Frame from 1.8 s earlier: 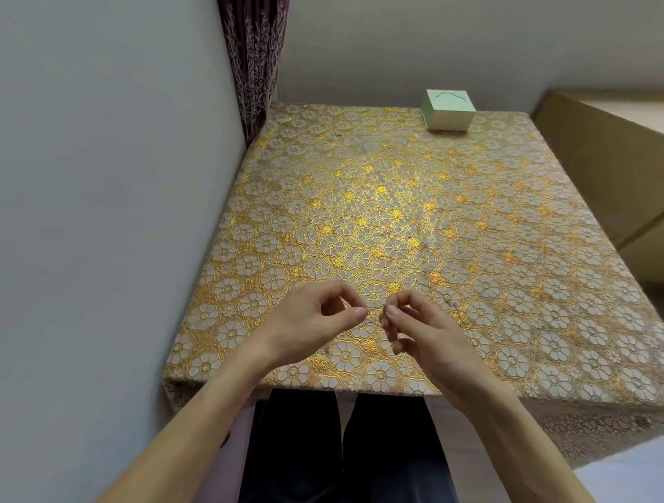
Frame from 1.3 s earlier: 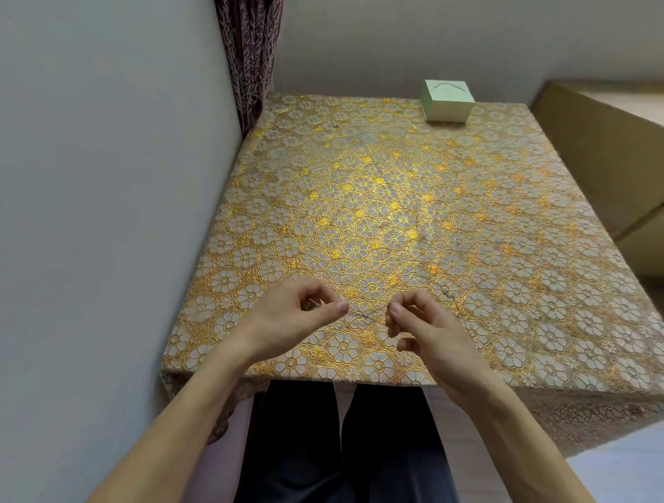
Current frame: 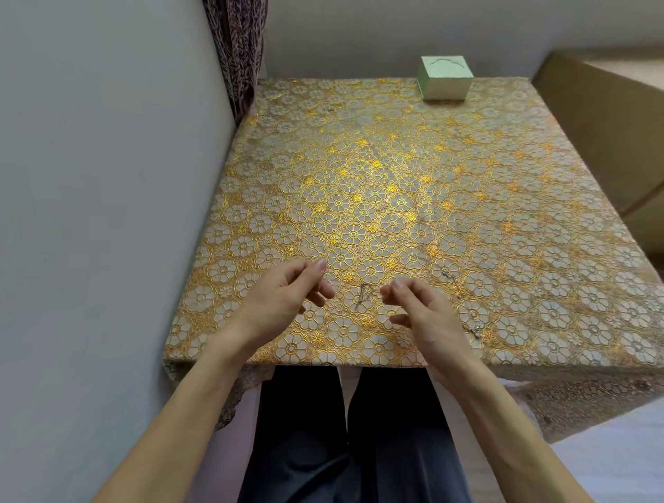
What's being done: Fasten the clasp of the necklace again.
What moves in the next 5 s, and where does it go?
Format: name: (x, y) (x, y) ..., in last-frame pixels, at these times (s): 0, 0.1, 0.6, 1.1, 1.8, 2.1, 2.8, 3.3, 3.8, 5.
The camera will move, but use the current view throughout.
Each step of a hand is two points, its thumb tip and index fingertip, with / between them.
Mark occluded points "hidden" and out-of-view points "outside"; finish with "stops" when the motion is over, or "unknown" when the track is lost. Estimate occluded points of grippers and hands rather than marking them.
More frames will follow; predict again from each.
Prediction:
thin silver chain necklace: (363, 295) (363, 291) (350, 279) (359, 331) (347, 335) (346, 334) (353, 335) (340, 336) (350, 335) (356, 326)
left hand: (322, 262)/(330, 292) (320, 264)/(326, 292) (327, 287)/(320, 288) (315, 343)/(311, 337) (308, 347)/(307, 338) (309, 347)/(306, 325) (319, 355)/(317, 353) (295, 351)/(293, 348) (347, 341)/(335, 326) (324, 322)/(321, 320)
right hand: (393, 281)/(381, 293) (395, 275)/(381, 288) (383, 273)/(387, 286) (385, 353)/(393, 353) (348, 313)/(360, 314) (348, 311)/(356, 314) (376, 326)/(383, 324) (363, 306)/(379, 315) (360, 337)/(361, 324) (383, 316)/(378, 333)

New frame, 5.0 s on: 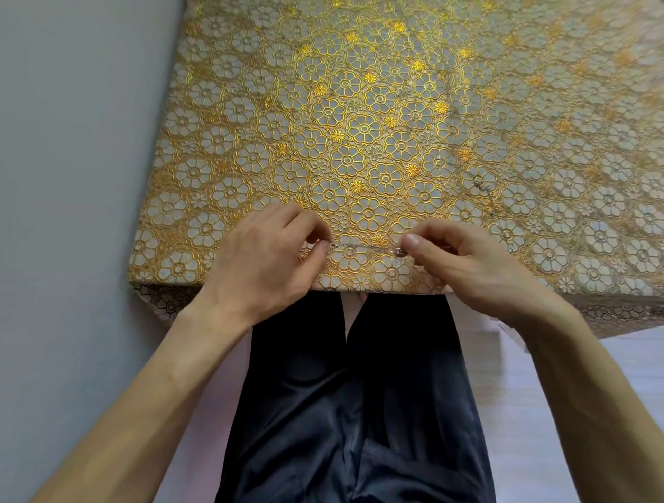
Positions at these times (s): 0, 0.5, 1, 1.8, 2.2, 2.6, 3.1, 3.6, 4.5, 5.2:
thin silver chain necklace: (368, 248) (378, 222) (370, 222) (366, 219) (364, 216) (369, 211) (365, 255) (364, 260) (356, 262) (346, 257)
left hand: (328, 242)/(324, 238) (318, 224)/(322, 226) (319, 218)/(325, 221) (303, 194)/(305, 204) (289, 187)/(294, 207) (309, 181)/(307, 180) (287, 254)/(282, 246) (269, 253)/(279, 248) (333, 266)/(339, 254) (330, 271)/(335, 251)
right hand: (405, 236)/(396, 257) (418, 200)/(410, 237) (426, 191)/(430, 224) (431, 197)/(427, 230) (428, 199)/(427, 236) (434, 180)/(437, 211) (416, 245)/(430, 256) (417, 252)/(425, 249) (373, 240)/(374, 237) (359, 250)/(352, 244)

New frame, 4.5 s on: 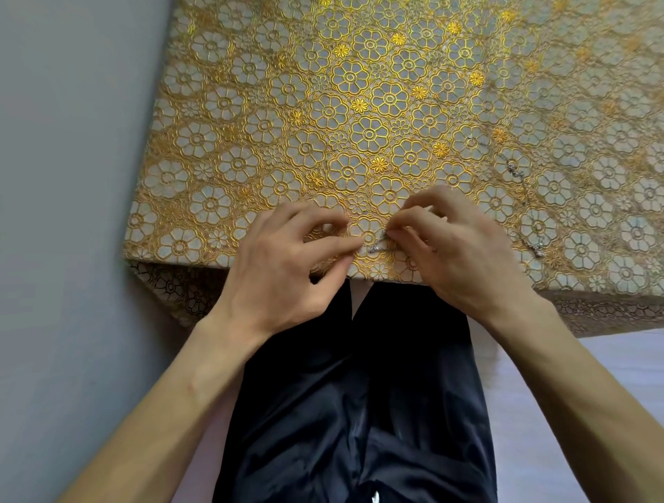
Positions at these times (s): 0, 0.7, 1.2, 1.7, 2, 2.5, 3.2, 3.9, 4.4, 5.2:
thin silver chain necklace: (376, 249) (367, 244) (368, 241) (371, 248) (368, 253) (363, 253) (343, 224) (351, 232) (344, 233) (347, 249)
left hand: (350, 252)/(357, 240) (347, 258)/(353, 235) (373, 244)/(353, 238) (344, 236)/(337, 238) (329, 246)/(320, 244) (317, 241)/(310, 244) (329, 206)/(319, 193) (345, 212)/(350, 201) (323, 219)/(335, 207) (302, 215)/(334, 223)
right hand: (395, 226)/(396, 222) (383, 236)/(374, 230) (380, 241)/(379, 236) (394, 241)/(396, 239) (408, 248)/(408, 245) (411, 256)/(411, 252) (403, 242)/(379, 245) (369, 234)/(364, 239) (386, 250)/(388, 253) (405, 244)/(402, 242)

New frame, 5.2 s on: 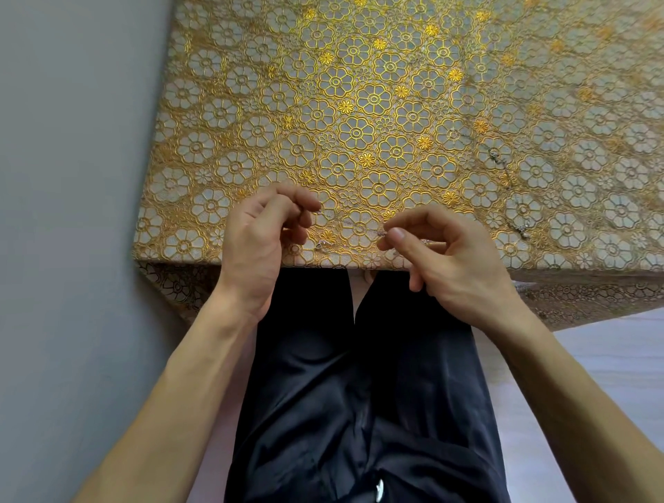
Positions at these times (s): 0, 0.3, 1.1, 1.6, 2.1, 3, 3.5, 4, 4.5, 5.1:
thin silver chain necklace: (337, 238) (352, 234) (399, 210) (403, 198) (401, 199) (409, 206) (414, 195) (421, 193) (421, 196) (418, 190)
left hand: (294, 207)/(322, 212) (306, 215)/(329, 220) (354, 143)/(357, 137) (370, 176)/(376, 157) (391, 216)/(382, 183) (401, 191)/(400, 185) (401, 167)/(393, 169) (415, 187)/(411, 182) (416, 187)/(411, 188) (414, 176)/(411, 176)
right hand: (393, 230)/(389, 229) (410, 223)/(404, 215) (417, 225)/(417, 216) (425, 213)/(427, 206) (408, 199)/(410, 202) (417, 197)/(419, 202) (425, 189)/(426, 197) (434, 185)/(431, 191) (432, 185)/(430, 192) (426, 187)/(426, 187)

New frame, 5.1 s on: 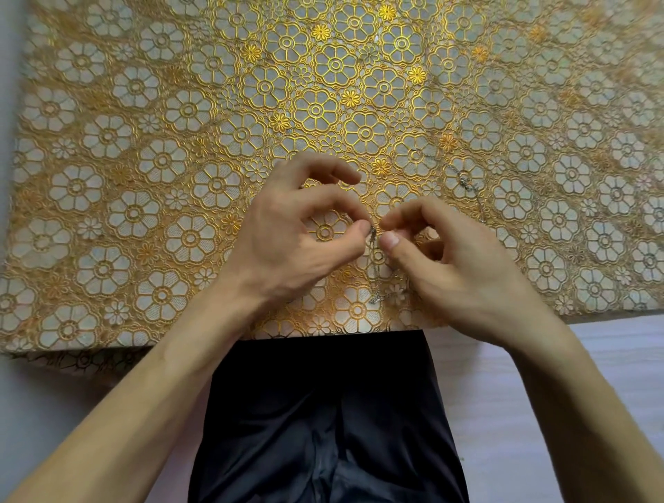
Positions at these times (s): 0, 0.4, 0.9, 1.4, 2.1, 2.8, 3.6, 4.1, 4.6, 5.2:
left hand: (366, 223)/(364, 220) (366, 224)/(363, 222) (368, 232)/(364, 231) (365, 226)/(360, 226) (361, 224)/(361, 223) (364, 229)/(363, 229) (361, 224)/(360, 224) (362, 229)/(359, 229) stops
right hand: (383, 235)/(383, 232) (377, 238)/(382, 239) (388, 226)/(389, 228) (396, 221)/(392, 228) (395, 214)/(390, 220) (407, 202)/(399, 203) (413, 219)/(412, 195) (413, 225)/(422, 211) (504, 187)/(494, 178) (507, 188)/(512, 163)

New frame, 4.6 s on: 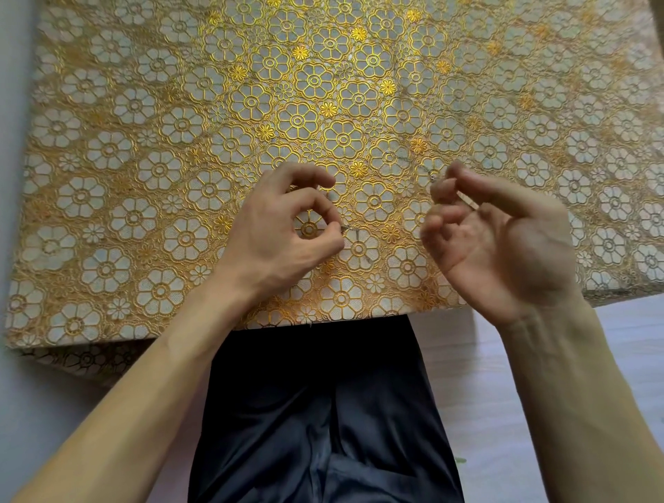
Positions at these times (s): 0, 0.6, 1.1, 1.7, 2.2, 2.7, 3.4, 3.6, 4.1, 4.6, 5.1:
thin silver chain necklace: (358, 232) (359, 229) (352, 218) (354, 244) (362, 264) (357, 259) (340, 209) (348, 198) (350, 170) (342, 135) (332, 96)
left hand: (342, 226)/(340, 226) (341, 226)/(339, 226) (322, 219)/(325, 220) (329, 231)/(333, 233) (335, 248)/(335, 242) (328, 219)/(325, 211) (304, 153)/(296, 150) (304, 144)/(297, 140) (304, 119)/(295, 120) (279, 92)/(268, 94) (262, 82)/(253, 87)
right hand: (458, 177)/(450, 170) (461, 178)/(464, 156) (441, 202)/(443, 188) (448, 198)/(449, 179) (448, 252)/(443, 235) (436, 248)/(431, 232) (437, 214)/(442, 193) (438, 212)/(437, 178) (434, 187)/(432, 147) (427, 112)/(413, 92) (403, 82)/(401, 72)

